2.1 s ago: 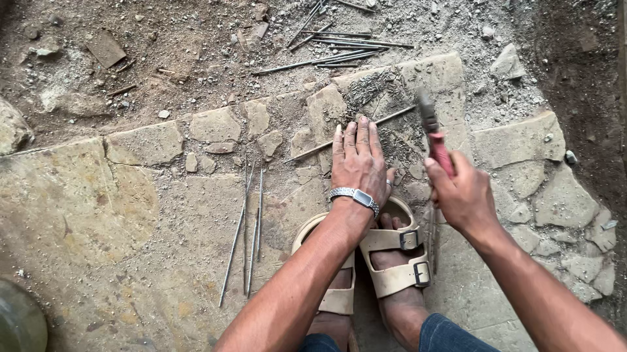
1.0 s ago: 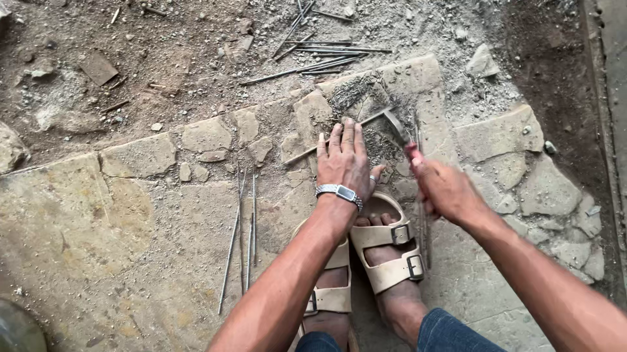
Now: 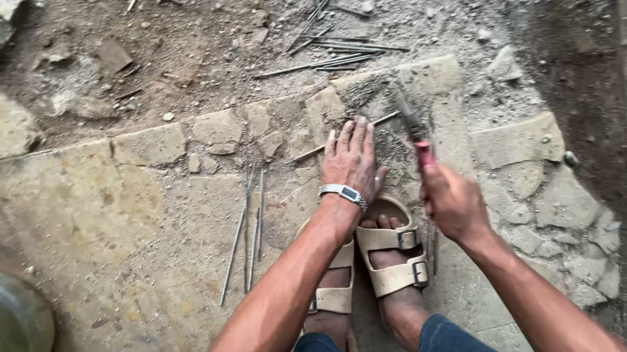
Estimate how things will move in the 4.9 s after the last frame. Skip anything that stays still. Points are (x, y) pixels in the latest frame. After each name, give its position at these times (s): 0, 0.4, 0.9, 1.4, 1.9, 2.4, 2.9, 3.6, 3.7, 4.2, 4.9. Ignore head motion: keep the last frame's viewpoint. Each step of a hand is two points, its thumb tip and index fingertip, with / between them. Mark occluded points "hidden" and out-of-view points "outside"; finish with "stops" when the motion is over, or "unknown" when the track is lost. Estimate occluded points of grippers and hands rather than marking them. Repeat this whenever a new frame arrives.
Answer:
left hand: (386, 169)/(367, 121) (385, 170)/(368, 123) (380, 176)/(353, 125) (385, 176)/(356, 123) (386, 177)/(363, 123) stops
right hand: (428, 167)/(420, 190) (433, 164)/(418, 173) (430, 160)/(421, 184) (425, 164)/(421, 188) (430, 158)/(418, 167) (424, 161)/(418, 189) (432, 157)/(417, 179) (420, 161)/(419, 192) (432, 157)/(417, 171) (428, 165)/(423, 192) (433, 159)/(420, 176)

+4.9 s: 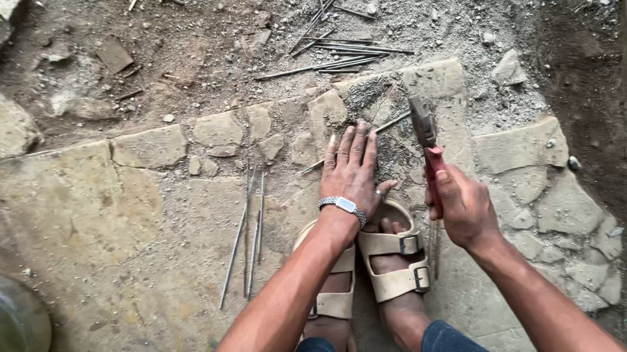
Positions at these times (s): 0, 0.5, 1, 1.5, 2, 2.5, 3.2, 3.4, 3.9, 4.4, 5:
red-handled pliers: (433, 154) (408, 154) (444, 148) (420, 145) (410, 151) (427, 146) (414, 153) (424, 149) (412, 154) (444, 138) (439, 146)
thin metal rod: (358, 141) (358, 138) (366, 136) (365, 135) (360, 135) (370, 134) (370, 134) (375, 133) (373, 134) (376, 132) (388, 127)
right hand: (436, 165)/(422, 181) (419, 165)/(421, 194) (453, 169)/(429, 172) (425, 165)/(423, 192) (421, 167)/(417, 195) (429, 160)/(416, 179) (424, 167)/(420, 190) (425, 165)/(419, 186) (423, 164)/(419, 194) (453, 160)/(425, 164) (442, 161)/(422, 178)

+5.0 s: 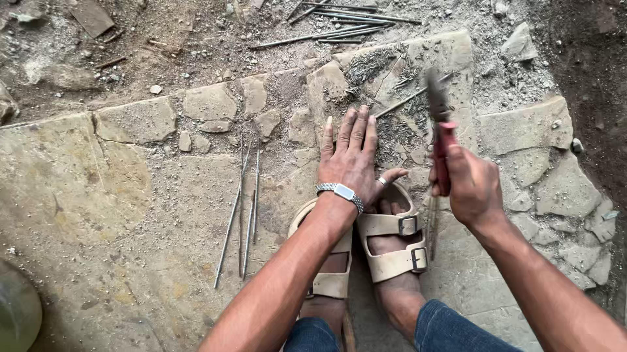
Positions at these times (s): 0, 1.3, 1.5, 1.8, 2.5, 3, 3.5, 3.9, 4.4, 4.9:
red-handled pliers: (443, 130) (443, 148) (421, 142) (416, 138) (436, 135) (409, 143) (423, 134) (435, 130) (408, 141) (437, 132)
left hand: (400, 173)/(365, 114) (399, 170)/(364, 111) (395, 169)/(360, 110) (394, 171)/(359, 113) (398, 171)/(364, 109) (380, 177)/(343, 124) (384, 178)/(349, 116) (386, 179)/(347, 116) (390, 179)/(348, 112) (387, 178)/(344, 114)
right hand: (446, 146)/(423, 163) (441, 154)/(422, 171) (432, 152)/(423, 181) (427, 149)/(423, 178) (440, 147)/(419, 166) (418, 148)/(420, 182) (430, 143)/(421, 172) (436, 141)/(422, 160) (419, 158)/(418, 186) (436, 142)/(418, 157)

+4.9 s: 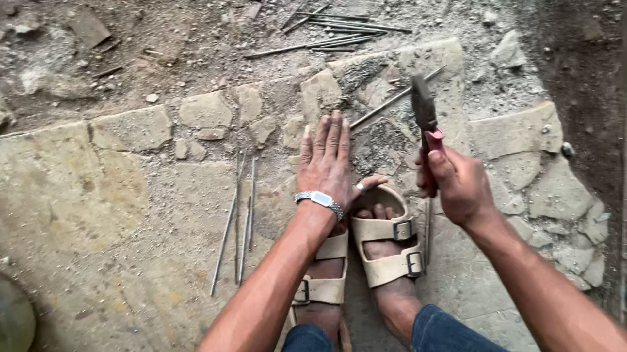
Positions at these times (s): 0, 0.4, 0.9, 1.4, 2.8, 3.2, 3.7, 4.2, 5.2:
red-handled pliers: (431, 137) (428, 144) (403, 151) (421, 149) (398, 143) (405, 138) (424, 135) (390, 138) (406, 131)
thin metal rod: (387, 104) (385, 107) (391, 111) (395, 109) (388, 98) (395, 92) (402, 93) (394, 94) (406, 87)
right hand: (430, 147)/(413, 162) (424, 151)/(409, 164) (408, 160)/(413, 189) (418, 156)/(412, 178) (407, 153)/(409, 184) (416, 147)/(409, 178) (427, 145)/(407, 163) (405, 148)/(405, 186) (416, 140)/(414, 172)

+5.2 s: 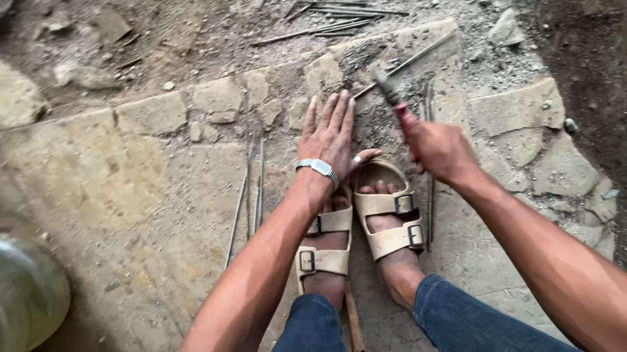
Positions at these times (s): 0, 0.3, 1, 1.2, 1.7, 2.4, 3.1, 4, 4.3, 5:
red-handled pliers: (402, 110) (396, 124) (398, 130) (402, 131) (406, 137) (403, 131) (399, 134) (439, 111) (467, 103) (458, 104)
thin metal rod: (399, 67) (392, 76) (396, 85) (398, 85) (404, 95) (408, 84) (401, 79) (425, 63) (411, 68) (358, 75)
left hand: (379, 154)/(348, 97) (380, 159)/(350, 100) (369, 162)/(349, 111) (370, 166)/(347, 115) (359, 177)/(351, 117) (364, 176)/(356, 123) (366, 176)/(363, 123) (383, 98)/(376, 92) (400, 68)/(396, 70) (360, 71)/(354, 65)
right hand: (410, 117)/(412, 152) (404, 124)/(410, 166) (402, 132)/(420, 171) (408, 134)/(423, 172) (407, 152)/(418, 174) (412, 147)/(414, 173) (409, 145)/(421, 170) (449, 120)/(431, 147) (478, 107)/(446, 133) (471, 117)/(440, 142)

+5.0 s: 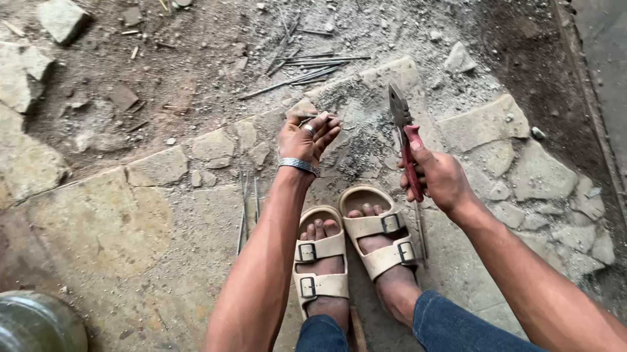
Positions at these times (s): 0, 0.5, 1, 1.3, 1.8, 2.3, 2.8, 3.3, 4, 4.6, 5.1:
red-handled pliers: (409, 134) (399, 141) (379, 132) (355, 150) (355, 134) (357, 146) (367, 136) (377, 136) (372, 137) (376, 131) (357, 147)
thin metal rod: (321, 119) (328, 113) (344, 120) (332, 114) (343, 108) (343, 109) (348, 113) (345, 119) (344, 120) (346, 121) (342, 127)
left hand: (322, 116)/(317, 111) (327, 151)/(310, 129) (357, 167)/(325, 133) (355, 169)/(330, 138) (357, 174)/(330, 139) (365, 182)/(329, 142) (369, 198)/(334, 146) (318, 151)/(318, 146) (317, 162)/(317, 142) (322, 166)/(319, 144) (321, 170)/(315, 148)
right hand: (419, 144)/(402, 168) (394, 164)/(397, 162) (377, 143)/(381, 128) (364, 155)/(362, 144) (360, 146)/(359, 130) (362, 156)/(357, 140) (370, 150)/(369, 137) (379, 149)/(381, 136) (374, 150)/(378, 136) (377, 141)/(380, 130) (362, 157)/(364, 152)

